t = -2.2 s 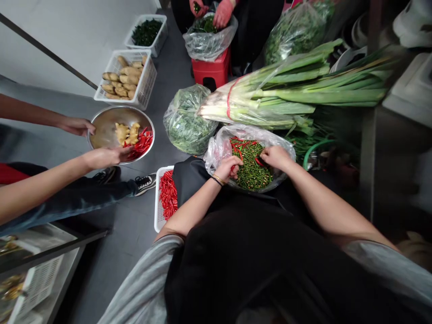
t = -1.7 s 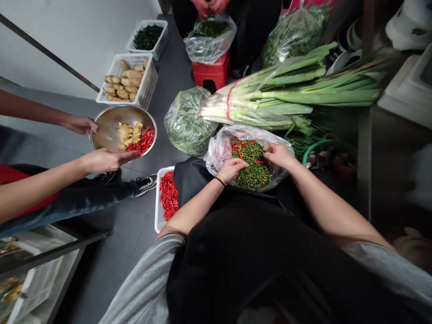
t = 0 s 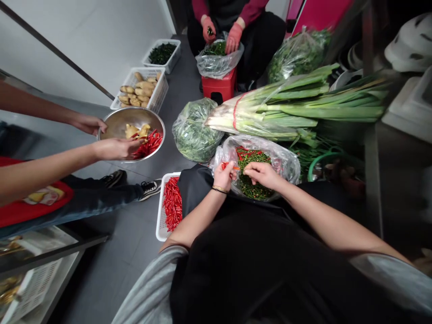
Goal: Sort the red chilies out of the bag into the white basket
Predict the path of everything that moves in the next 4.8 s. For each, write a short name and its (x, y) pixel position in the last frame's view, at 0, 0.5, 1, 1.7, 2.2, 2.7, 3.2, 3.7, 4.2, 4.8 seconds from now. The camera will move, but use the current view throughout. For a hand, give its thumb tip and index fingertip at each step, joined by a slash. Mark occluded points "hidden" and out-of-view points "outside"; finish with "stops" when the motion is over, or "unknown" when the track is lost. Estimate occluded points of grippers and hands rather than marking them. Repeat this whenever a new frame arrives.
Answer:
clear plastic bag of chilies: (255, 167) (253, 170) (255, 165) (259, 168) (260, 165) (263, 167) (267, 165) (263, 165) (261, 166) (262, 170)
handful of red chilies: (225, 167) (215, 148) (204, 154) (211, 156) (201, 154) (208, 163) (203, 154) (215, 148) (224, 143) (247, 168)
left hand: (235, 159)/(231, 166) (226, 149)/(218, 151) (216, 156)/(212, 158) (221, 159)/(216, 158) (216, 157)/(209, 159) (223, 163)/(216, 163) (214, 154)/(209, 153) (229, 181)/(224, 179) (235, 149)/(232, 145) (256, 171)/(253, 169)
right hand: (243, 171)/(245, 176) (253, 149)/(260, 134) (278, 121)/(279, 130) (280, 138)/(282, 131) (284, 133)/(282, 138) (296, 128)/(295, 138) (300, 136)/(311, 114) (255, 166)/(254, 164) (264, 142)/(263, 143) (257, 162)/(258, 165)

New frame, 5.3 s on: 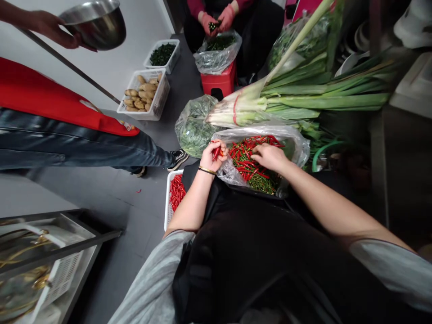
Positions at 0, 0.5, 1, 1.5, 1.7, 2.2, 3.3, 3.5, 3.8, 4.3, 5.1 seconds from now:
handful of red chilies: (217, 152) (239, 160) (242, 166) (247, 177) (226, 166) (238, 157) (241, 169) (234, 168) (238, 167) (233, 161) (233, 171)
left hand: (225, 141)/(224, 146) (253, 157)/(246, 160) (257, 173)/(246, 174) (258, 183)/(254, 181) (233, 164)/(235, 165) (251, 160)/(245, 160) (255, 166)/(248, 171) (247, 171)/(241, 174) (247, 166)/(243, 172) (246, 163)/(241, 165) (243, 167)/(243, 171)
right hand: (251, 157)/(255, 154) (252, 154)/(255, 154) (249, 165)/(254, 172) (261, 167)/(265, 179) (256, 156)/(257, 157) (250, 152)/(250, 156) (249, 160)/(250, 165) (241, 160)/(249, 169) (251, 152)/(252, 150) (255, 143)/(261, 151) (277, 160)/(276, 158)

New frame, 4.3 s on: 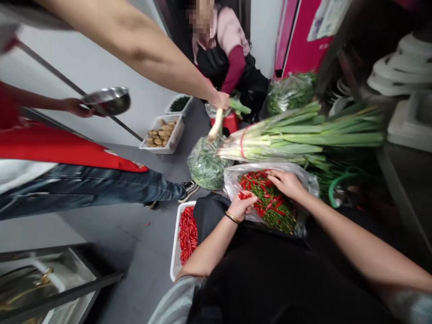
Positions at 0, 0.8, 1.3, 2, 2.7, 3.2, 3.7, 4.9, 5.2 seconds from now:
handful of red chilies: (245, 195) (246, 205) (244, 197) (255, 202) (248, 201) (253, 194) (247, 199) (250, 206) (253, 204)
left hand: (258, 197)/(253, 198) (255, 202)/(256, 205) (255, 198)/(251, 199) (268, 197)/(265, 199) (262, 199)/(260, 197) (266, 192)/(260, 193) (254, 193)/(252, 198) (262, 201)/(260, 200) (262, 200)/(258, 200)
right hand: (265, 177)/(272, 184) (290, 193)/(288, 190) (278, 183)/(275, 183) (269, 203)/(271, 207) (280, 192)/(281, 190) (265, 198)/(270, 198) (281, 200)/(284, 204) (274, 203)/(278, 209) (264, 212)/(270, 220)

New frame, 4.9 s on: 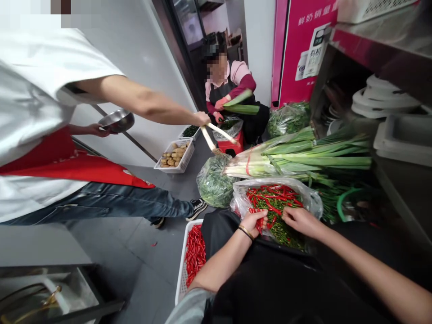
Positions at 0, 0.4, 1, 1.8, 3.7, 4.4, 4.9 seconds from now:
handful of red chilies: (259, 218) (260, 215) (258, 213) (254, 210) (198, 234) hidden hidden
right hand: (283, 217)/(288, 223) (272, 223)/(279, 232) (294, 209)/(293, 206) (272, 205)/(274, 205) (262, 215)/(263, 210) (278, 218)/(271, 218) (271, 212)/(277, 218)

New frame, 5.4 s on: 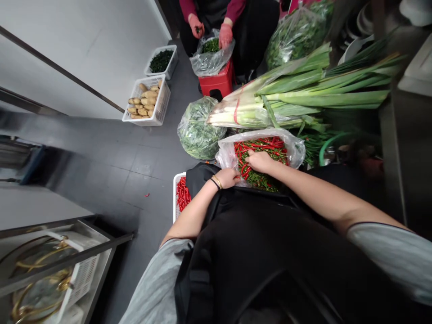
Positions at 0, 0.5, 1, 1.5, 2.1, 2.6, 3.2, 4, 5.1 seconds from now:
handful of red chilies: hidden (241, 162) (234, 161) (240, 174) (228, 164) (241, 165) (243, 163) (245, 195) (204, 155)
left hand: (240, 179)/(238, 182) (250, 164)/(247, 168) (237, 161)/(237, 159) (252, 182)/(243, 182) (241, 163)/(237, 165) (251, 165)/(245, 170) (252, 166)/(246, 166) (247, 198)/(247, 199) (216, 155)/(207, 158)
right hand: (248, 163)/(249, 163) (251, 155)/(252, 155) (258, 155)/(257, 158) (247, 175)/(253, 178) (244, 153)/(246, 152) (248, 152)/(251, 155) (255, 161)/(257, 163) (286, 186)/(283, 184) (306, 174)/(312, 178)

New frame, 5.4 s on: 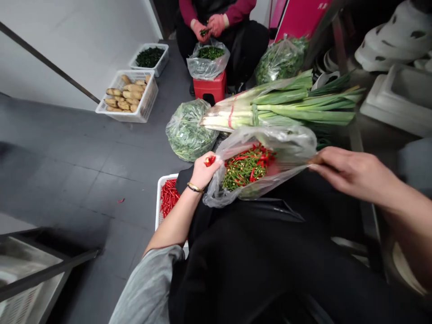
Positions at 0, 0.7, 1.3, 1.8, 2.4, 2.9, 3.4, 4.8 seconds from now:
handful of red chilies: (210, 161) (225, 147) (206, 165) (243, 189) (247, 210) (248, 183) (257, 172) (244, 178)
left hand: (222, 161)/(213, 166) (242, 148)/(229, 154) (217, 164)/(208, 168) (242, 190)/(251, 176) (246, 207)/(248, 211) (255, 189)/(260, 185) (272, 176)/(261, 182) (254, 173)/(252, 177)
right hand: (309, 167)/(312, 170) (292, 191)/(284, 188) (244, 173)/(240, 165) (261, 167)/(257, 159) (271, 176)/(265, 174) (266, 169)/(264, 171) (265, 165)/(265, 169) (263, 171)/(265, 172)

